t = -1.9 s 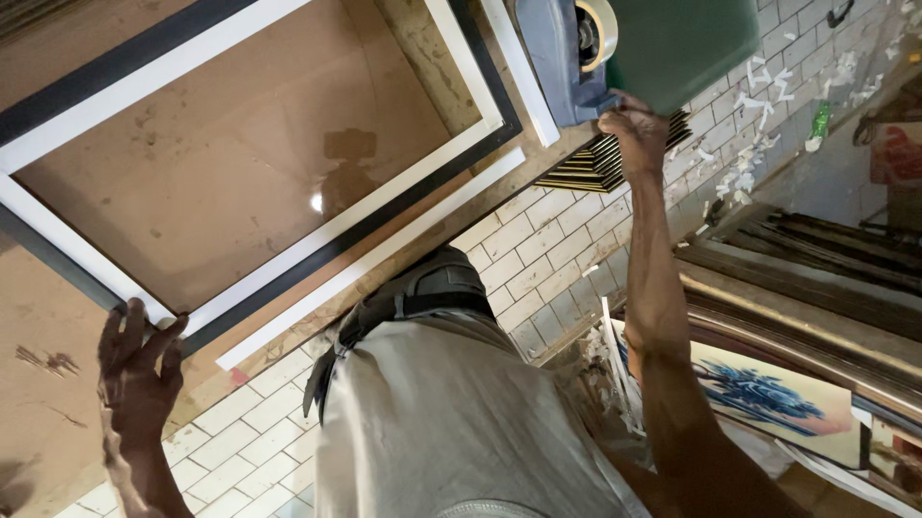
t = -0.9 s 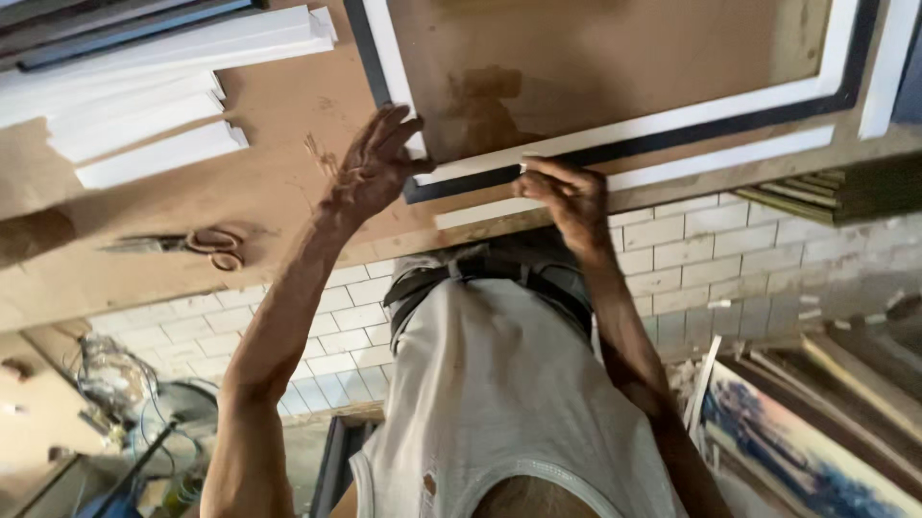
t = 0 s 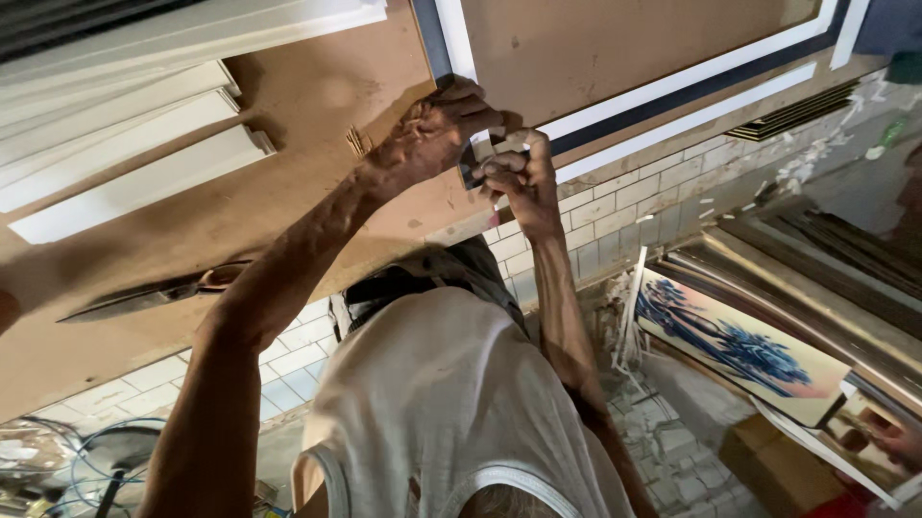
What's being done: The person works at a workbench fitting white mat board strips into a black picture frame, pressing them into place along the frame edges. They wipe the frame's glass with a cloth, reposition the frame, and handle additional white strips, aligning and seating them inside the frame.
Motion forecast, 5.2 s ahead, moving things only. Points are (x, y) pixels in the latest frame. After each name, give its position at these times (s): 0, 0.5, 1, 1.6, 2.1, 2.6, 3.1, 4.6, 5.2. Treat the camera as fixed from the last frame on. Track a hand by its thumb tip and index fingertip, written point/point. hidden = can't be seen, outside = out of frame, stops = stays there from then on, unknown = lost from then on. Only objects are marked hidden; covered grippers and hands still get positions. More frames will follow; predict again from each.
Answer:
black picture frame with white mat border: (627, 29) (631, 22) (629, 22) (630, 16) (624, 21) (628, 17) (627, 23) (619, 27) (605, 34)
left hand: (480, 155)/(485, 146) (474, 156)/(496, 160) (480, 159)/(494, 160) (482, 159)/(485, 162) (465, 134)/(510, 114) (476, 136)/(511, 113) (490, 142)/(510, 112) (477, 134)/(499, 110) (479, 136)/(497, 105)
right hand: (492, 171)/(510, 139) (494, 185)/(508, 160) (495, 188)/(514, 165) (493, 184)/(497, 167) (497, 185)/(505, 160) (495, 173)/(515, 151) (492, 171)/(513, 149) (511, 188)/(519, 175) (522, 237)/(524, 227)

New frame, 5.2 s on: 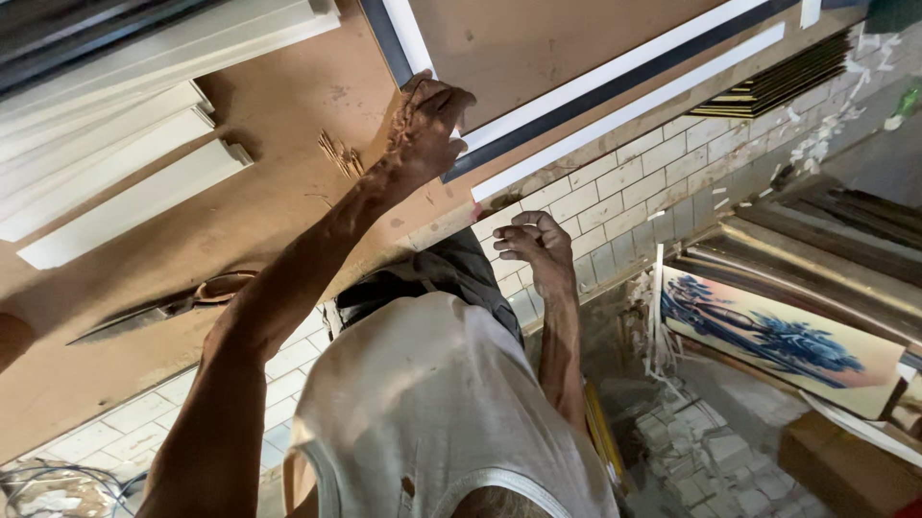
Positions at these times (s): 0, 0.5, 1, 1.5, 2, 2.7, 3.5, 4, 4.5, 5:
black picture frame with white mat border: (562, 22) (564, 21) (569, 18) (568, 10) outside outside outside outside outside outside
left hand: (457, 136)/(469, 103) (449, 148)/(470, 100) (466, 165)/(469, 108) (453, 168)/(462, 103) (417, 113)/(390, 90) (369, 89)/(355, 108) outside outside outside outside
right hand: (513, 231)/(515, 222) (522, 230)/(526, 223) (518, 228)/(522, 219) (523, 196)/(522, 187) outside outside outside outside outside outside

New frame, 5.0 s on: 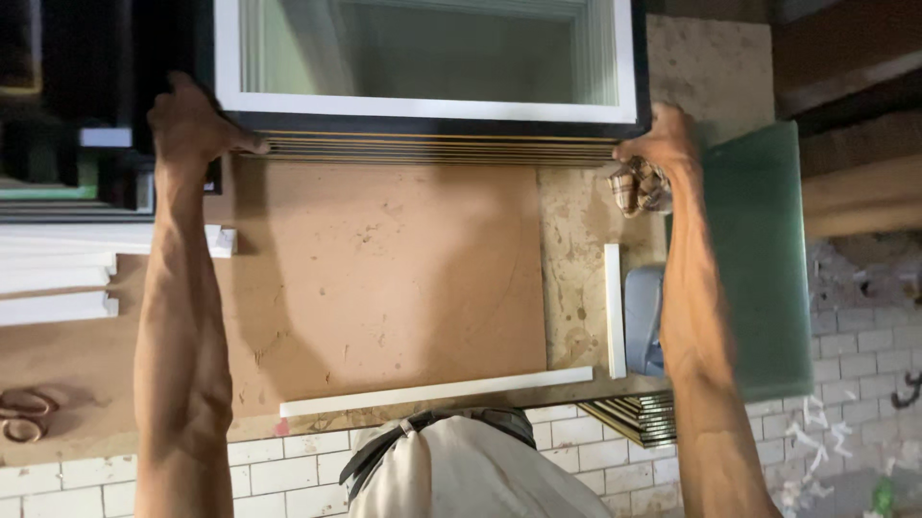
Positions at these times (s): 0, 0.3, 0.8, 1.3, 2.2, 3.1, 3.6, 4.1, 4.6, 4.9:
black picture frame with white mat border: (428, 35) (424, 38) (423, 40) (437, 35) (443, 24) (461, 29) stops
left hand: (269, 148)/(178, 76) (266, 150)/(169, 82) (266, 151)/(170, 77) (271, 148)/(225, 113) (278, 145)/(237, 103) (258, 231)/(267, 234) (262, 363)/(261, 376) (197, 457)/(193, 469) (197, 447)/(194, 463) (269, 396)/(265, 406)
right hand: (617, 155)/(629, 126) (624, 151)/(633, 123) (624, 152)/(645, 124) (627, 144)/(659, 140) (635, 145)/(662, 121) (601, 192)/(605, 162) (438, 300)/(433, 275) (330, 429)/(329, 396) (337, 457)/(341, 424) (421, 444)/(435, 410)

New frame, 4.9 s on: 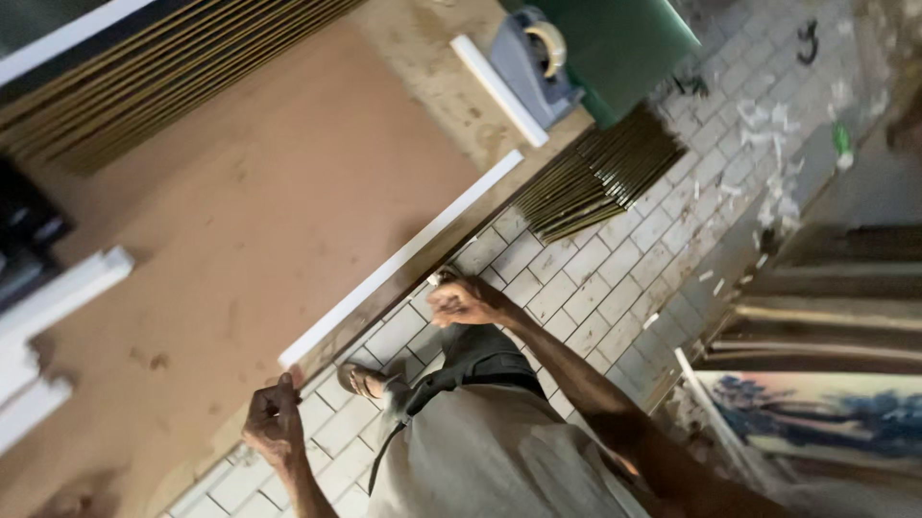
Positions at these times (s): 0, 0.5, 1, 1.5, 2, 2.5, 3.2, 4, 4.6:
plain black picture frame: hidden hidden hidden (649, 182) (661, 209) (700, 190) (331, 181) (309, 181) (309, 186)
left hand: (284, 380)/(289, 391) (445, 273)/(433, 281) (483, 271)/(476, 279) (528, 296)/(520, 300) (583, 275)/(574, 271) (571, 266)/(572, 249) (223, 340)/(249, 345) (234, 341)/(219, 354) (298, 330)/(287, 325)
right hand: (433, 318)/(424, 287) (563, 288)/(565, 289) (604, 253)/(603, 253) (627, 184)/(623, 186) (655, 226)/(651, 220) (596, 241)/(602, 228) (458, 199)/(440, 181) (476, 182)/(468, 167) (522, 182)/(508, 164)

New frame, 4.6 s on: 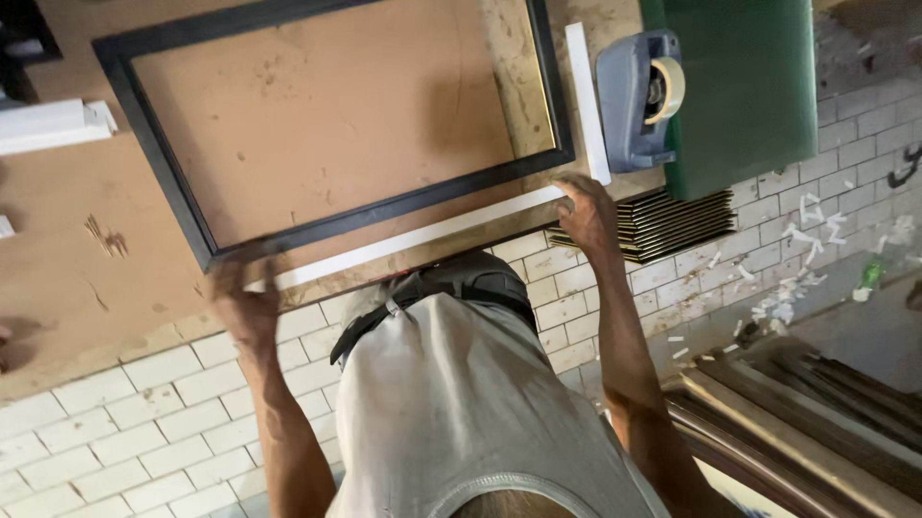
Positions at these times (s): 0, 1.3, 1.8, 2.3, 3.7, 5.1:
plain black picture frame: (343, 112) (353, 112) (358, 118) (358, 118) (364, 108) (348, 119)
clear glass pane: hidden (727, 39) (743, 32) (556, 62) (359, 110) (347, 118)
left hand: (272, 259)/(263, 249) (387, 233)/(390, 221) (453, 180)/(461, 161) unknown
right hand: (561, 205)/(557, 180) (743, 173)/(735, 178) (846, 202)/(832, 214) (823, 170)/(813, 185) (549, 73)/(549, 49) (545, 157)/(551, 106)

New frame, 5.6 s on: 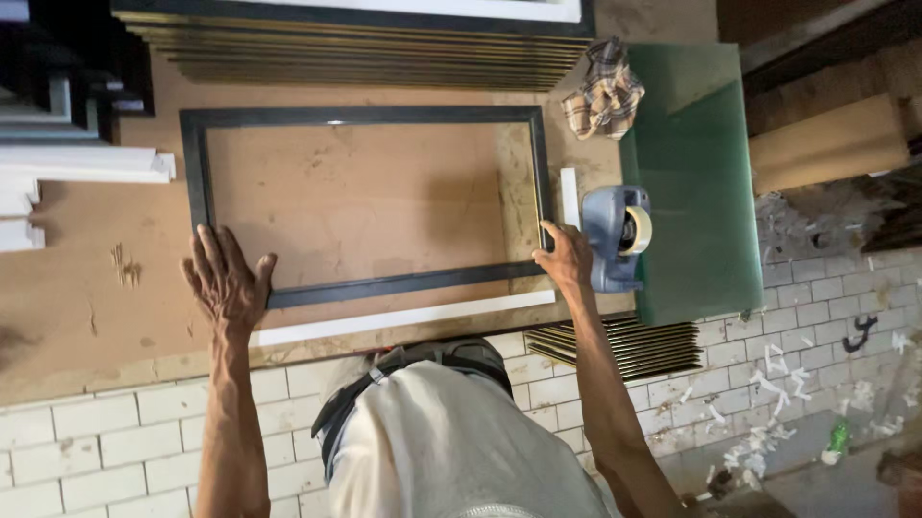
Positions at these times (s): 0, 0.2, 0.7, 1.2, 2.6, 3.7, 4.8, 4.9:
plain black picture frame: (375, 204) (371, 204) (376, 210) (370, 208) (385, 185) (366, 202) stops
plaid cloth: (604, 92) (604, 92) (596, 104) (456, 223) (224, 190) (531, 271) (556, 182) (559, 172)
left hand: (272, 253)/(218, 224) (250, 243)/(197, 222) (205, 245)/(178, 236) (205, 240)/(185, 234) (222, 252)/(202, 234) (193, 255)/(165, 245) (320, 295)/(304, 275) (364, 331)/(356, 310)
right hand: (533, 247)/(542, 213) (545, 191)/(562, 155) (569, 123)/(581, 79) (443, 248)/(461, 213) (225, 238)/(209, 181) (510, 286)/(521, 262) unknown

